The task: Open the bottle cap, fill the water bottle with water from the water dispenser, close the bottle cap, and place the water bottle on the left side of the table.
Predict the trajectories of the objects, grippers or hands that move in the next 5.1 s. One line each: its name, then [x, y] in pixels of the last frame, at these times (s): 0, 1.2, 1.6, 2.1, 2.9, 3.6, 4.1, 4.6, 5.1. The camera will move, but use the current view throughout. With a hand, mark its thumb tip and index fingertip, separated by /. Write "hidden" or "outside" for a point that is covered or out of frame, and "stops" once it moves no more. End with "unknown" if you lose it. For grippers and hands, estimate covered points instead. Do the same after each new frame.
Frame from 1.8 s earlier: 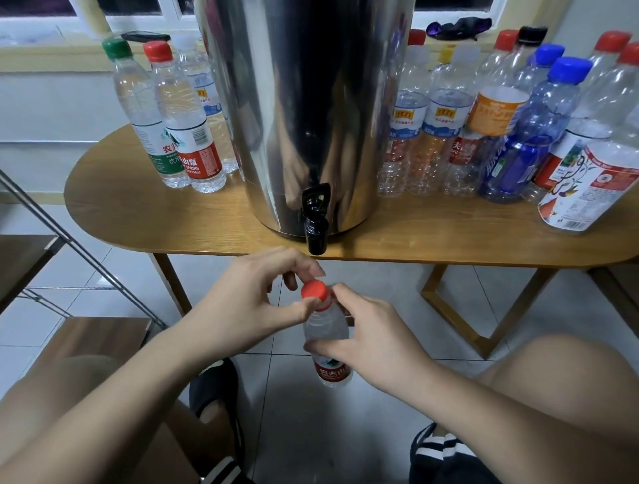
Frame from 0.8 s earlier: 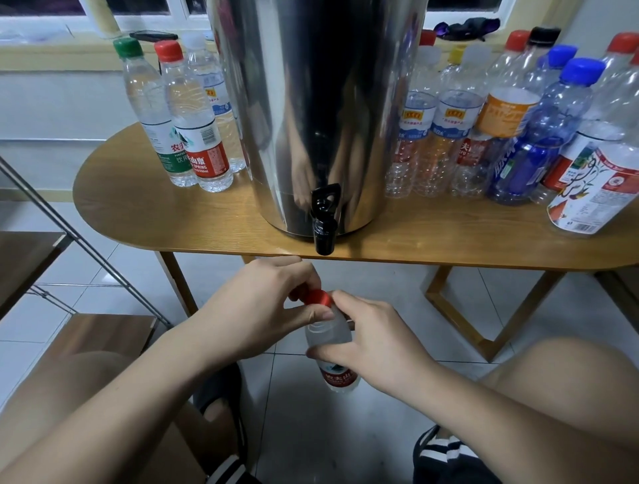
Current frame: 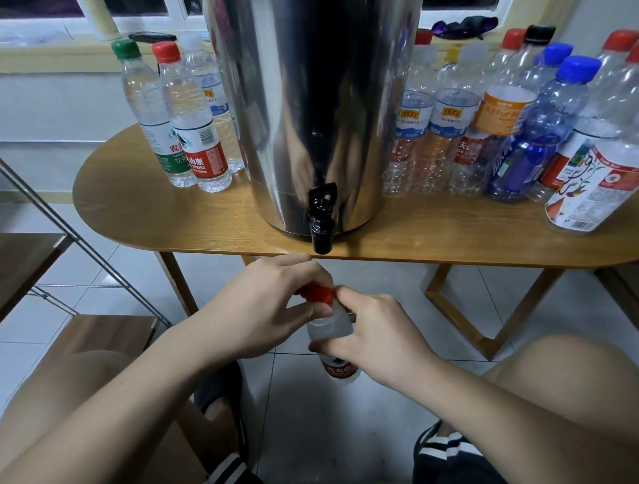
clear water bottle with red and white label: [332, 337] [330, 313] [259, 228] [214, 161] [221, 132] stops
red bottle cap: [318, 293] [360, 269] [236, 143] [185, 77] [201, 54] stops
clear bottle with illustrated white and red label: [595, 183] [595, 183] [595, 183] [595, 183] [595, 183] [595, 183] [613, 176] [607, 174] [476, 208]
white bottle cap: outside outside outside outside outside outside outside outside [516, 143]
left hand: [329, 306]/[330, 290] [322, 343]/[324, 298] [268, 262]/[268, 203] [234, 178]/[206, 156] [234, 175]/[207, 164] [281, 246]/[277, 240] [307, 267]/[302, 262] [306, 268]/[302, 259] [301, 260]/[298, 252]
right hand: [310, 343]/[325, 312] [334, 326]/[341, 262] [336, 312]/[339, 273] [338, 312]/[335, 287] [342, 309]/[337, 287] [451, 230]/[457, 223] [582, 186]/outside [553, 187]/[615, 187] [435, 235]/[482, 202]

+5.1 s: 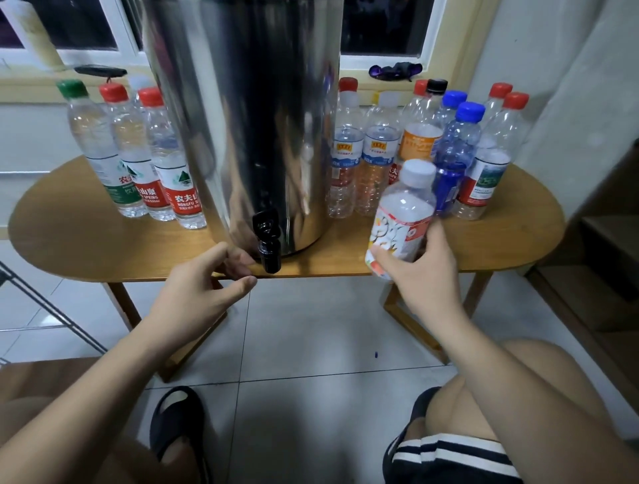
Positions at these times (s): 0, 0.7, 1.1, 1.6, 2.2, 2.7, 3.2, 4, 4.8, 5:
clear bottle with illustrated white and red label: [401, 225] [299, 315] [291, 326] [302, 342] [300, 315] [299, 314] [295, 314] [293, 307] [289, 305] [287, 305]
white bottle cap: [417, 173] [279, 275] [260, 293] [259, 298] [259, 292] [262, 293] [254, 292] [205, 257] [209, 260] hidden
left hand: [253, 280]/[249, 273] [268, 296]/[261, 274] [268, 306]/[262, 273] [263, 305]/[264, 295] [277, 291]/[259, 298] [265, 306]/[262, 276] [269, 285]/[254, 286] [223, 268]/[205, 253] [260, 264]/[249, 217] [271, 263]/[252, 220]
right hand: [372, 250]/[407, 219] [296, 347]/[305, 300] [297, 362]/[301, 321] [285, 364]/[286, 317] [297, 344]/[302, 294] [293, 344]/[305, 304] [289, 343]/[299, 305] [283, 334]/[298, 297] [275, 326]/[291, 291] [274, 325]/[290, 289]

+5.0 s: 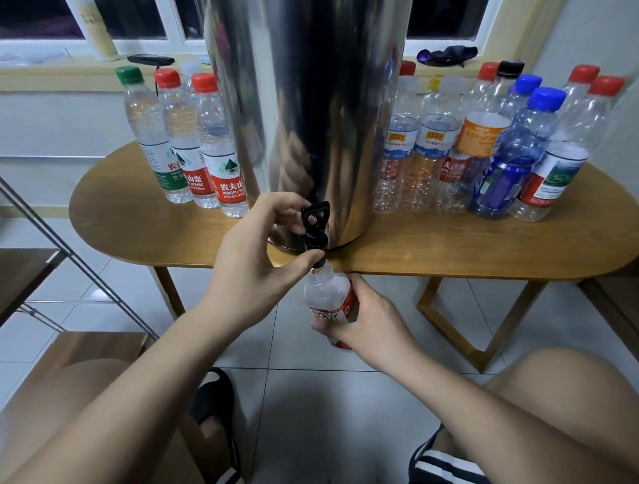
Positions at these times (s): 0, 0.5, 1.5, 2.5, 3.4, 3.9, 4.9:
clear bottle with illustrated white and red label: [330, 302] [328, 302] [322, 311] stops
left hand: [317, 258]/[302, 212] [316, 253]/[309, 219] [315, 252]/[305, 233] [316, 251]/[309, 238] stops
right hand: [314, 320]/[331, 284] [312, 320]/[329, 284] [307, 333]/[323, 302] stops

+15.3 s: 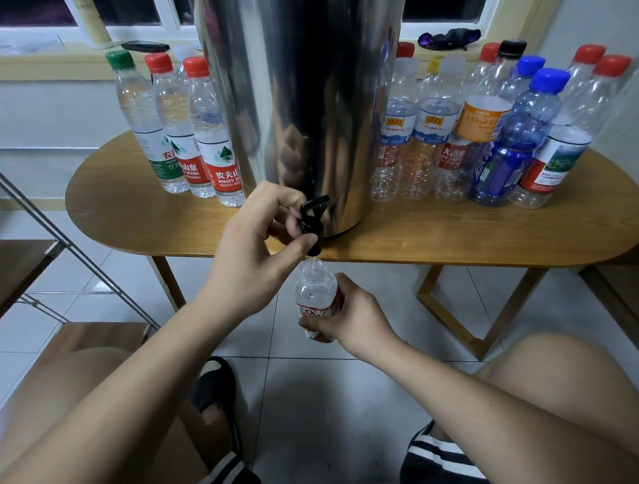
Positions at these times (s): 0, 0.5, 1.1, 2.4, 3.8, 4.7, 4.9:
clear bottle with illustrated white and red label: [318, 299] [318, 299] [318, 307] [317, 325] [324, 321] [326, 319] [322, 332]
white bottle cap: hidden [249, 240] [240, 239] [301, 293] [300, 301] [304, 296] [303, 302]
left hand: [311, 238]/[304, 221] [294, 235]/[288, 214] [253, 252]/[256, 239] [304, 312]/[307, 284] [301, 323]/[318, 285] [311, 316]/[318, 286] [305, 318]/[323, 290]
right hand: [302, 322]/[317, 291] [300, 321]/[318, 289] [305, 332]/[319, 297] [305, 350]/[318, 313] [312, 349]/[326, 314] [311, 345]/[325, 309] [311, 356]/[318, 315]

